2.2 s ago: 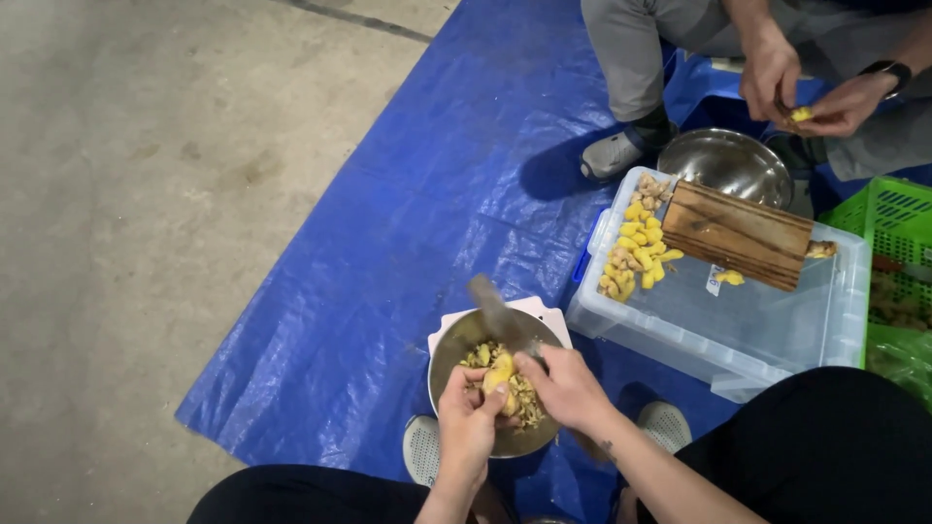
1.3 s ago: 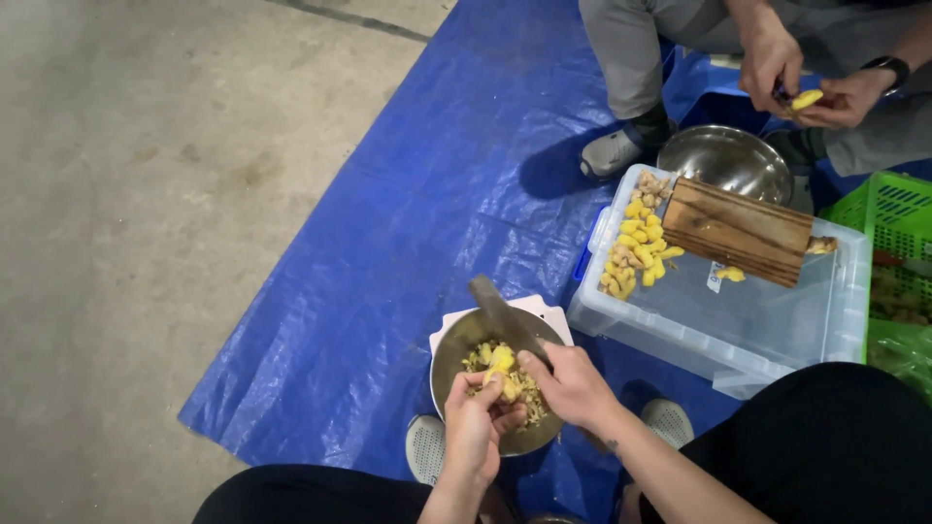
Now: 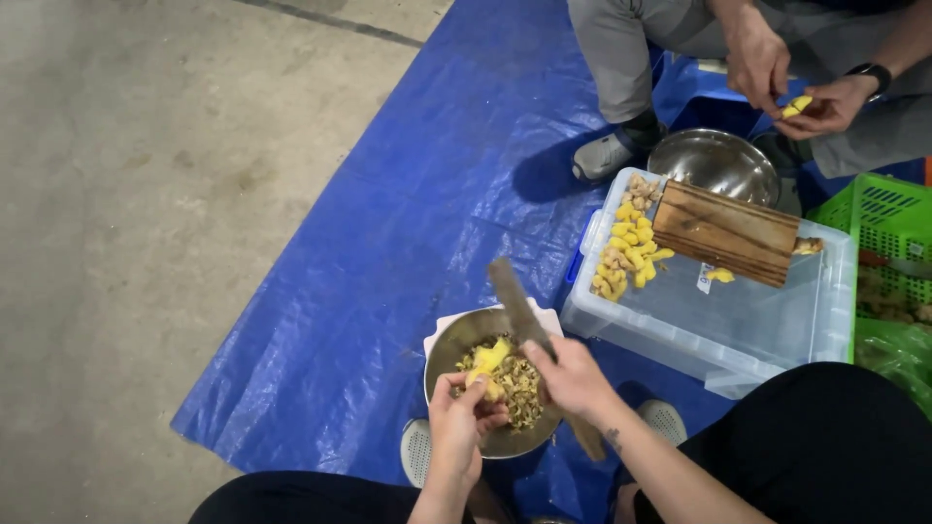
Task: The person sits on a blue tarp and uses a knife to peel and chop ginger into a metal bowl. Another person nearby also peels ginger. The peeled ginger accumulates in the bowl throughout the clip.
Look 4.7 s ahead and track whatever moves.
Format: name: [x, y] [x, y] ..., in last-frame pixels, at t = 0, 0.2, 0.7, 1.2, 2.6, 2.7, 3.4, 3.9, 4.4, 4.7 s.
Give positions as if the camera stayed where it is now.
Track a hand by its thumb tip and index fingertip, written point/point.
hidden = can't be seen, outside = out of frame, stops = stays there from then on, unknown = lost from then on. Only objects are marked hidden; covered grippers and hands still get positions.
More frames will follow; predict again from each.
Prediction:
long knife with wooden handle: [537, 346] [527, 348] [512, 354] [512, 351] [525, 340] [523, 334] [523, 332] [524, 353] [524, 361] [528, 372]
partly peeled ginger piece: [488, 368] [489, 371] [482, 374] [480, 371] [483, 367] [481, 363] [488, 366] [454, 360] stops
left hand: [483, 378]/[476, 383] [483, 382]/[475, 388] [470, 380]/[467, 381] [468, 375]/[465, 383] [464, 377]/[466, 379] [464, 377]/[464, 378] [471, 380]/[466, 388] [454, 371]/[445, 373] [453, 385]/[441, 368] [451, 382]/[445, 374]
right hand: [524, 345]/[524, 361] [517, 346]/[516, 365] [502, 360]/[495, 331] [505, 355]/[503, 328] [522, 343]/[509, 321] [522, 343]/[510, 328] [519, 343]/[508, 332] [504, 356]/[513, 363] [508, 381]/[520, 389] [512, 386]/[523, 393]

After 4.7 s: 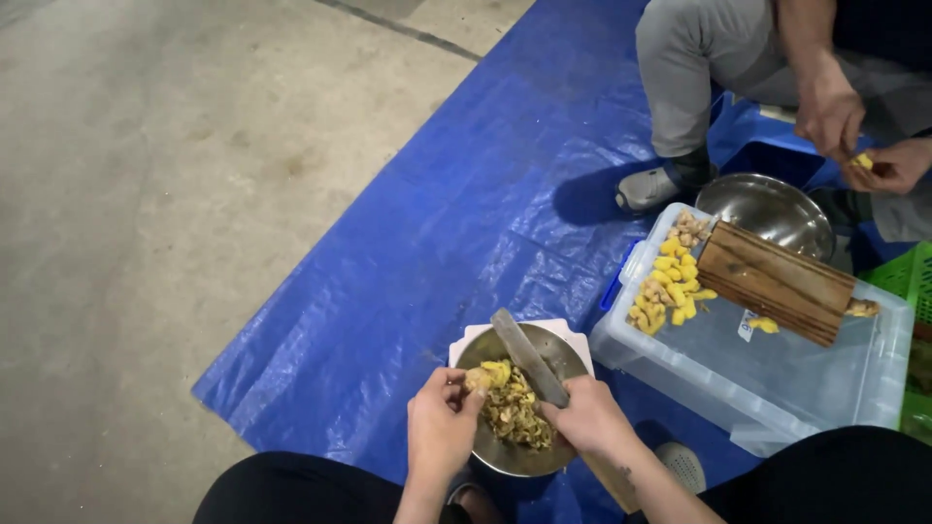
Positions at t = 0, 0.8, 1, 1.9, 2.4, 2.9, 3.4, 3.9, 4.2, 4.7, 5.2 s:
long knife with wooden handle: [553, 393] [539, 404] [539, 404] [539, 404] [544, 402] [548, 404] [548, 399] [534, 403] [556, 376] [540, 400] [533, 398]
left hand: [478, 391]/[472, 382] [477, 392]/[470, 382] [479, 392]/[473, 385] [488, 393]/[481, 382] [483, 393]/[476, 382] [485, 393]/[478, 382] [465, 386]/[466, 363] [470, 379]/[475, 367] [464, 374]/[460, 363] [479, 375]/[476, 369] [501, 401]/[501, 390]
right hand: [536, 405]/[546, 414] [570, 389]/[549, 393] [569, 396]/[565, 401] [561, 386]/[549, 381] [537, 404]/[534, 400] [544, 399]/[548, 395] [560, 386]/[550, 374] [536, 412]/[551, 378] [562, 393]/[555, 377] [546, 425]/[544, 396] [549, 442]/[541, 403]

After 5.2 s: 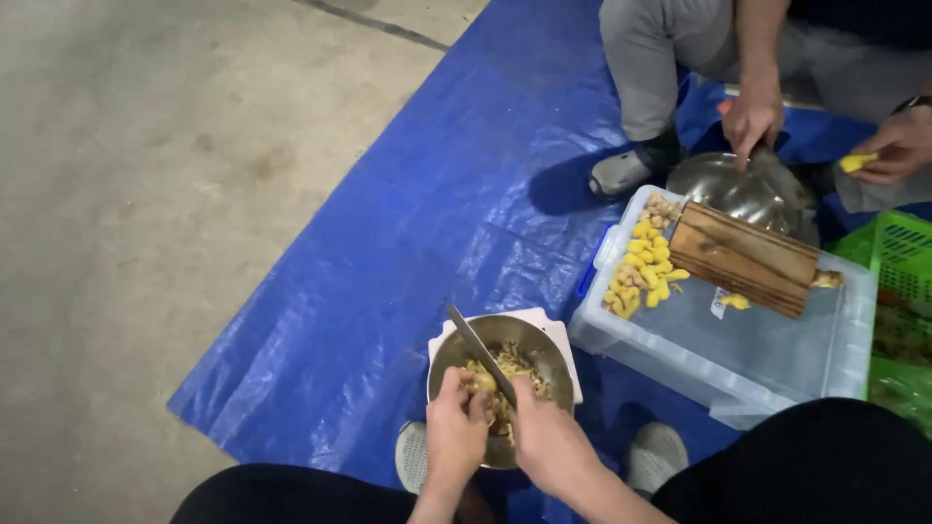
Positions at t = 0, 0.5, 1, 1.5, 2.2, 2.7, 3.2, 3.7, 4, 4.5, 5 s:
long knife with wooden handle: [510, 393] [526, 398] [516, 378] [525, 369] [522, 368] [499, 383] [512, 384] [511, 371] [504, 381] [510, 376] [520, 354]
partly peeled ginger piece: [478, 378] [470, 370] [485, 387] [501, 386] [497, 381] [478, 384] [483, 390] [499, 388] [492, 382] [493, 370] [482, 366]
left hand: [478, 398]/[478, 387] [470, 381]/[466, 367] [494, 395]/[493, 383] [493, 402]/[491, 384] [487, 394]/[488, 381] [479, 387]/[484, 378] [485, 392]/[496, 376] [497, 380]/[496, 369] [495, 384]/[500, 375] [499, 384]/[490, 358] [489, 386]/[471, 354]
right hand: [526, 436]/[517, 397] [524, 414]/[521, 389] [513, 384]/[504, 364] [518, 373]/[524, 401] [521, 374]/[534, 407] [518, 393]/[508, 357] [516, 389]/[511, 358] [518, 378]/[512, 350] [515, 391]/[503, 346] [515, 385]/[502, 344] [528, 365]/[518, 341]

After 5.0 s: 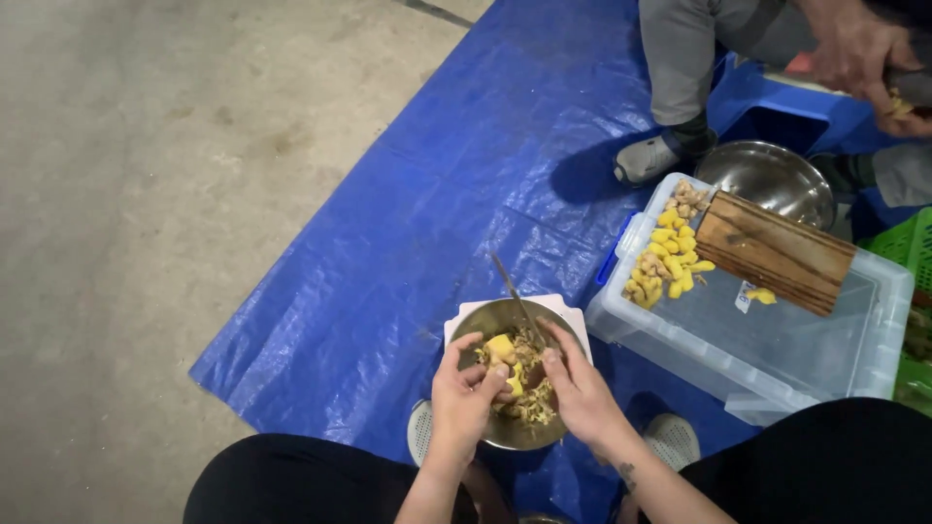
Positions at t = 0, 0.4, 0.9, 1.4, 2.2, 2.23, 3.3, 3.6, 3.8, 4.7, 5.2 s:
long knife with wooden handle: [539, 338] [548, 344] [552, 349] [539, 354] [543, 353] [542, 353] [546, 347] [545, 353] [534, 358] [544, 342] [539, 342]
partly peeled ginger piece: [499, 348] [506, 349] [500, 349] [502, 356] [510, 362] [510, 362] [507, 360] [506, 366] [507, 368] [523, 371] [521, 372]
left hand: [506, 368]/[488, 336] [509, 369]/[498, 340] [514, 367]/[494, 337] [506, 360]/[500, 347] [519, 372]/[507, 350] [519, 372]/[507, 349] [510, 366]/[503, 344] [512, 375]/[503, 354] [514, 377]/[503, 357] [527, 381]/[519, 356] [527, 383]/[521, 362]
right hand: [547, 349]/[536, 324] [552, 347]/[546, 320] [542, 357]/[531, 365] [535, 362]/[540, 387] [535, 354]/[541, 387] [534, 354]/[542, 388] [525, 359]/[528, 362] [526, 365]/[534, 371] [530, 362]/[518, 359] [535, 349]/[543, 374] [535, 348]/[544, 373]

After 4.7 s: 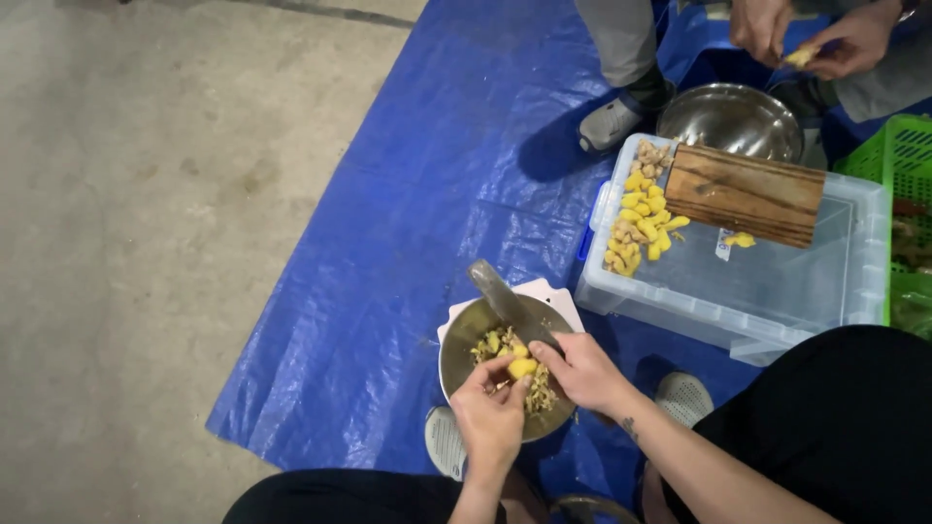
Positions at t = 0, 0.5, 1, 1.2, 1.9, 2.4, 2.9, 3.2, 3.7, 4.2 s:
long knife with wooden handle: [537, 335] [532, 336] [537, 337] [535, 327] [527, 348] [529, 348] [555, 320] [534, 340] stops
right hand: [530, 344]/[543, 367] [529, 343]/[544, 366] [529, 342]/[531, 354] [533, 335]/[524, 335] [526, 357]/[512, 326] [528, 353]/[520, 330] [543, 327]/[541, 346] [530, 348]/[515, 325] [526, 346]/[543, 366] [523, 347]/[535, 366]

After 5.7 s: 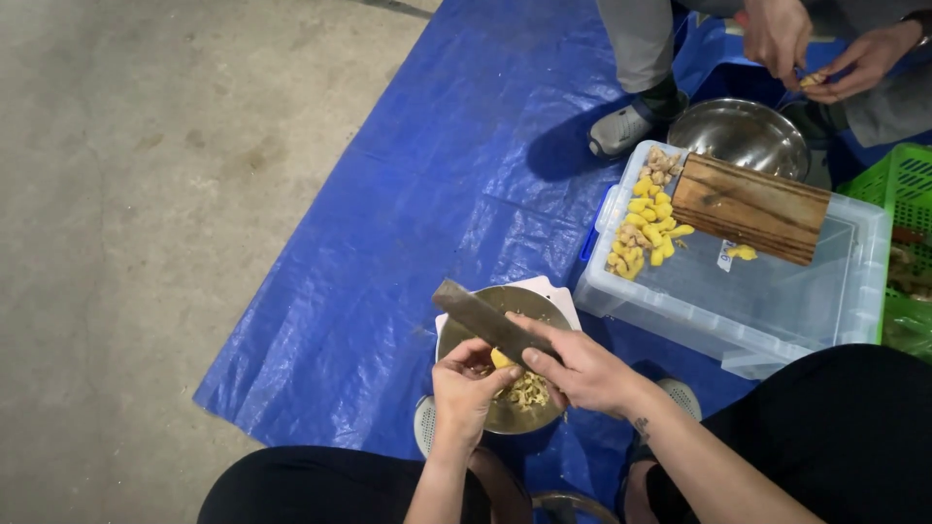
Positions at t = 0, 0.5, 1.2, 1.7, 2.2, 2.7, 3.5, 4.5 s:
long knife with wooden handle: [524, 346] [526, 341] [535, 333] [544, 324] [539, 328] [553, 316] [528, 337] [542, 332]
partly peeled ginger piece: [501, 358] [510, 362] [511, 360] [521, 360] [514, 355] [509, 350] [512, 361] [518, 360]
right hand: [524, 354]/[507, 315] [525, 348]/[520, 352] [528, 342]/[536, 368] [534, 328]/[529, 350] [529, 336]/[531, 358] [539, 324]/[521, 325] [523, 342]/[537, 361] [532, 337]/[542, 365]

